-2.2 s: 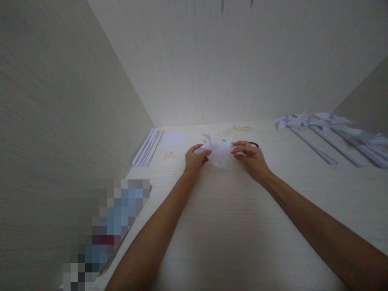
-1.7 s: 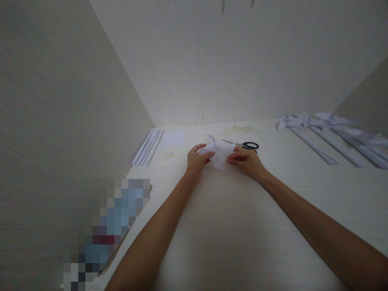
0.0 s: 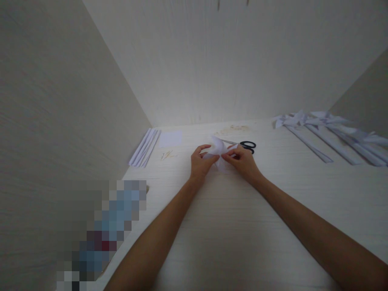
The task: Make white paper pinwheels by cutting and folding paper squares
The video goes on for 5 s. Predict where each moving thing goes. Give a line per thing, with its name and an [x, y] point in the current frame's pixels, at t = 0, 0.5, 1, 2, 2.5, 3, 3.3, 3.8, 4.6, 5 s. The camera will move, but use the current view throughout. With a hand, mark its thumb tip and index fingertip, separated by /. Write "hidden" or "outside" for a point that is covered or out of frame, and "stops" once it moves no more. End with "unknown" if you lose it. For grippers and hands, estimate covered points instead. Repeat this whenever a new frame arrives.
white paper pinwheel head: [220, 154] [221, 154] [221, 154] [200, 159] [206, 157] [211, 155] [214, 153] [214, 149] [219, 153] [219, 153]
left hand: [220, 157]/[211, 147] [223, 157]/[213, 147] [221, 157]/[212, 148] [202, 156]/[203, 149] unknown
right hand: [222, 155]/[224, 158] [223, 156]/[224, 159] [223, 156]/[225, 159] [218, 150]/[219, 151] unknown

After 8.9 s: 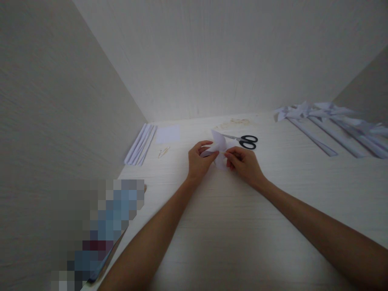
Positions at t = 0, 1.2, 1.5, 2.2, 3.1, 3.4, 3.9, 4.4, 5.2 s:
right hand: [225, 154]/[225, 159] [225, 155]/[227, 153] [227, 152]/[229, 156] [228, 150]/[228, 155] [229, 150]/[227, 150] [229, 149]/[230, 151] [228, 150]/[230, 153] stops

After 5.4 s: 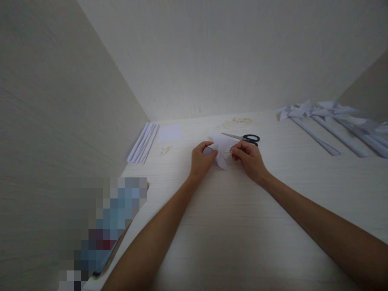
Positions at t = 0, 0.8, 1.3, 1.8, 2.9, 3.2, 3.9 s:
white paper pinwheel head: [222, 150] [220, 153] [221, 156] [219, 161] [224, 158] stops
left hand: [216, 151]/[215, 144] [204, 142]/[204, 140] [217, 135]/[223, 136] [221, 142]/[222, 146] [223, 151]/[221, 149] stops
right hand: [232, 150]/[233, 154] [233, 151]/[234, 154] [229, 161]/[230, 165] [227, 167]/[226, 171] [230, 151]/[233, 155] stops

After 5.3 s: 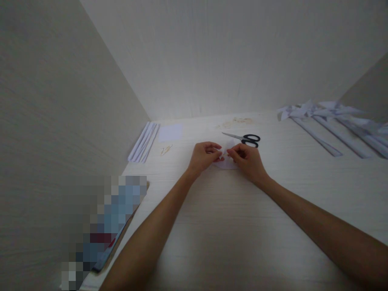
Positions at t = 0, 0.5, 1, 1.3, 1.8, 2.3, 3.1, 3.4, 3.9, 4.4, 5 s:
white paper pinwheel head: [226, 158] [226, 157] [225, 159] [225, 162] [221, 166] [217, 161] [220, 168] [222, 167] [223, 168] stops
left hand: [223, 153]/[222, 149] [221, 153]/[223, 146] [220, 156]/[222, 143] [221, 157]/[225, 145] [224, 158]/[228, 147] [212, 145]/[213, 139] [216, 152]/[216, 153] [218, 153]/[220, 154] [219, 153]/[222, 155] stops

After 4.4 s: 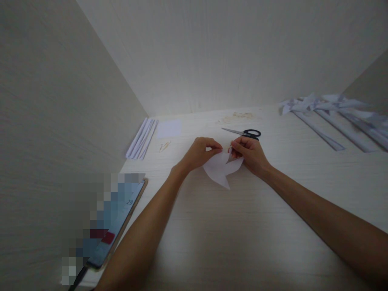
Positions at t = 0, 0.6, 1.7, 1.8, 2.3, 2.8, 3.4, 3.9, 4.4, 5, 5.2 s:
white paper pinwheel head: [222, 166] [222, 166] [223, 168] [223, 168] [221, 170] [220, 167] [217, 159] [220, 155] [221, 158] stops
left hand: [221, 150]/[223, 152] [220, 150]/[224, 152] [221, 151]/[225, 153] [222, 151]/[225, 153] [224, 152]/[225, 154] [221, 151]/[222, 153] [199, 127]/[201, 137] [200, 144]/[200, 145] [210, 154]/[213, 155] [216, 158]/[217, 160] [216, 159]/[218, 158]

